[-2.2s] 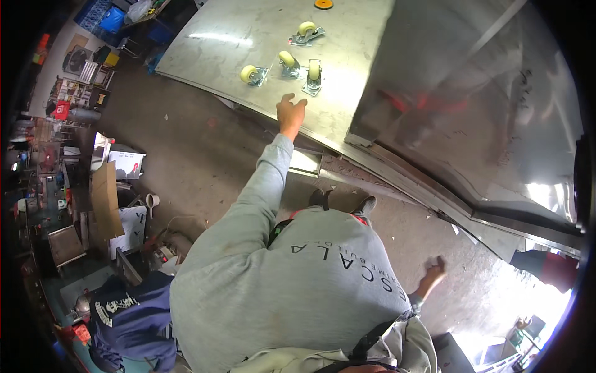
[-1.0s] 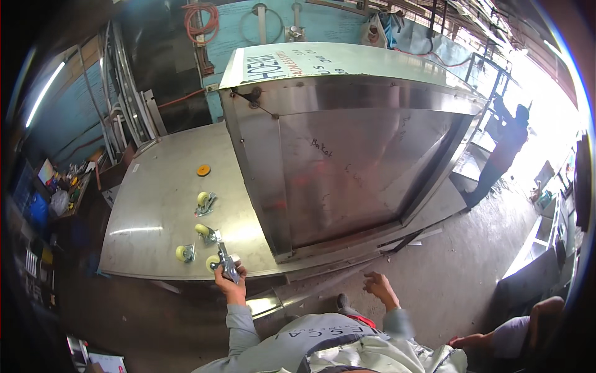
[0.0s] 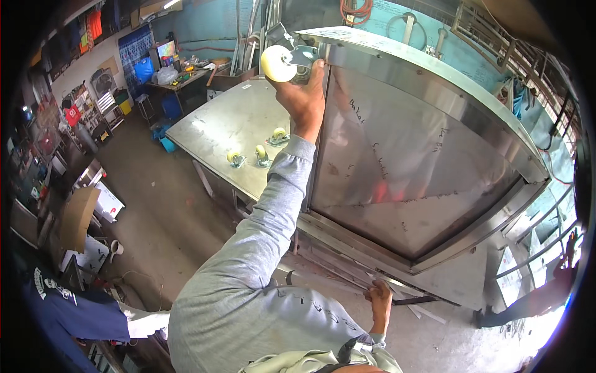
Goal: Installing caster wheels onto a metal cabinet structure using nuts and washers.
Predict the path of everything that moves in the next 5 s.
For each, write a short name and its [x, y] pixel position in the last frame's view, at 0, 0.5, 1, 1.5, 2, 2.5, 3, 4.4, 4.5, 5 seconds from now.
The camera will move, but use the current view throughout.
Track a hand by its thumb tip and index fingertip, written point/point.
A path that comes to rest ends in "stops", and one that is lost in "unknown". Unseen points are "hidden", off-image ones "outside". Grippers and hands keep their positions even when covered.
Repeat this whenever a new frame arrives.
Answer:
left hand: [323, 59]/[285, 51] [312, 63]/[300, 57] [318, 63]/[305, 57] [319, 63]/[305, 58] [321, 64]/[308, 58] [321, 64]/[306, 58] stops
right hand: [371, 287]/[372, 280] [407, 264]/[411, 258] [520, 190]/[549, 194] [511, 181]/[541, 202] [511, 182]/[536, 201] stops

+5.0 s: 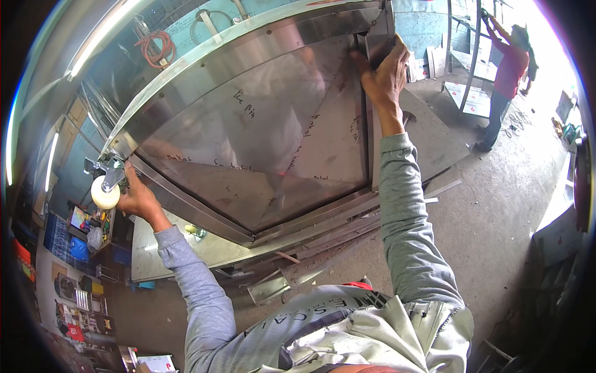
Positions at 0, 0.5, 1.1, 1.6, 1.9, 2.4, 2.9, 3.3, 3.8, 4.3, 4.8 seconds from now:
cream swivel caster wheel with brake: [108, 182] [108, 182] [108, 182] [108, 182] [109, 183] [110, 181] [113, 177] [115, 173] [116, 169] stops
left hand: [127, 159]/[117, 165] [128, 160]/[117, 165] [129, 158]/[119, 164] [127, 159]/[117, 164] [126, 160]/[118, 164] [127, 161]/[116, 165] [129, 161]/[120, 163] [131, 161]/[109, 169] [130, 165]/[114, 174] [130, 165]/[111, 175] [128, 162]/[103, 174]

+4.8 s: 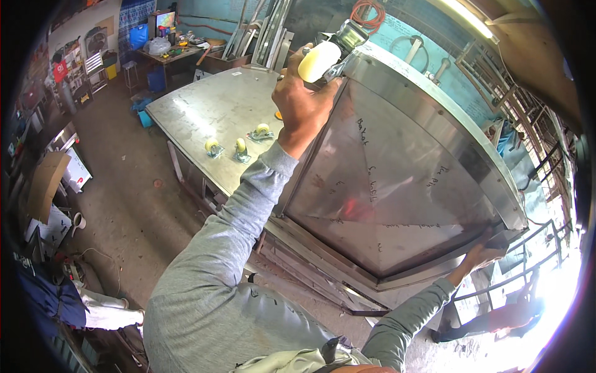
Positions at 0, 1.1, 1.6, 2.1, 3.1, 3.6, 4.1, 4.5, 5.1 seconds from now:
cream swivel caster wheel with brake: [328, 59] [325, 58] [323, 57] [323, 56] [322, 56] [322, 56] [321, 57] [321, 56] [287, 62]
left hand: [339, 76]/[314, 48] [337, 77]/[312, 52] [335, 76]/[312, 54] [334, 76]/[315, 58] [335, 76]/[315, 56] [335, 75]/[315, 56] [334, 74]/[315, 55] [336, 74]/[316, 55] [323, 76]/[308, 57]

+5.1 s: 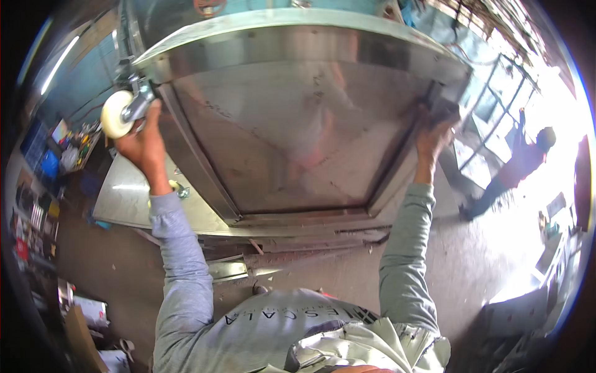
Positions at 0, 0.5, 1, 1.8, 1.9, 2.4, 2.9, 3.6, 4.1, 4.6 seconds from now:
cream swivel caster wheel with brake: [128, 105] [161, 206] [198, 239] [206, 250] [203, 246] [195, 201] [181, 203] [196, 234] [207, 244] [232, 238]
small paper product tag: hidden hidden [209, 237] [221, 250] [218, 248] [204, 223] [192, 198] [210, 233] hidden hidden
left hand: [162, 90]/[142, 86] [171, 205]/[173, 197] [190, 231]/[202, 231] [209, 241]/[210, 246] [206, 237]/[204, 240] [200, 202]/[191, 205] [168, 199]/[179, 193] [178, 233]/[189, 228] [190, 242]/[204, 234] [217, 233]/[230, 230]
right hand: [429, 114]/[463, 117] [364, 276]/[362, 271] [370, 288]/[369, 286] [361, 296]/[359, 291] [367, 290]/[365, 286] [353, 282]/[351, 279] [302, 256]/[301, 252] [209, 232]/[214, 235] [274, 247]/[264, 232] [245, 237]/[246, 239]

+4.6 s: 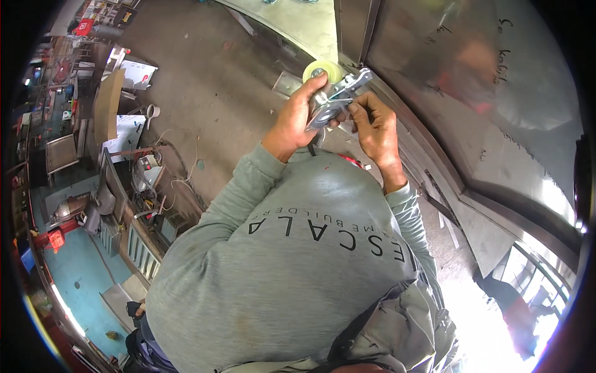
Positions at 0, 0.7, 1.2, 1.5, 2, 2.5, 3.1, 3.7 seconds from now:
cream swivel caster wheel with brake: [332, 92] [334, 100] [302, 101] [261, 122] [222, 118] [215, 146] [211, 82] [216, 86]
left hand: [317, 72]/[337, 81] [324, 78]/[341, 91] [284, 100]/[295, 101] [239, 128]/[255, 126] [204, 126]/[216, 124] [207, 141]/[211, 142] [190, 80]/[192, 77] [199, 85]/[196, 80]
right hand: [351, 104]/[350, 108] [360, 113]/[360, 118] [314, 114]/[319, 115] [267, 127]/[274, 126] [226, 117]/[227, 122] [252, 111]/[260, 105] [221, 94]/[218, 72] [220, 81]/[217, 64]

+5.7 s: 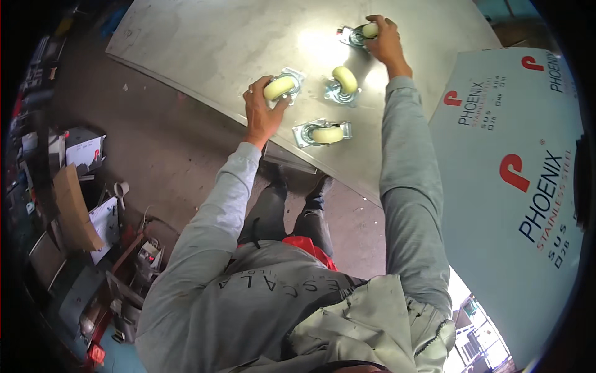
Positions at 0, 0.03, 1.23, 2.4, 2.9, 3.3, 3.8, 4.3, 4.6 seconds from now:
cream swivel caster wheel with brake: [361, 34] [355, 33] [337, 247] [373, 290] [366, 301] [319, 281] [366, 258] [369, 272] [370, 268]
left hand: [287, 97]/[272, 75] [284, 97]/[269, 76] [334, 231]/[336, 192] [370, 266]/[373, 261] [364, 279]/[366, 272] [310, 258]/[322, 255] [357, 236]/[358, 225] [358, 237]/[358, 246] [362, 234]/[354, 242]
right hand: [367, 34]/[368, 13] [363, 35]/[365, 15] [341, 249]/[348, 220] [387, 262]/[385, 256] [393, 277]/[392, 284] [435, 290]/[438, 285] [386, 255]/[398, 239] [368, 259]/[372, 255] [371, 254]/[374, 251]

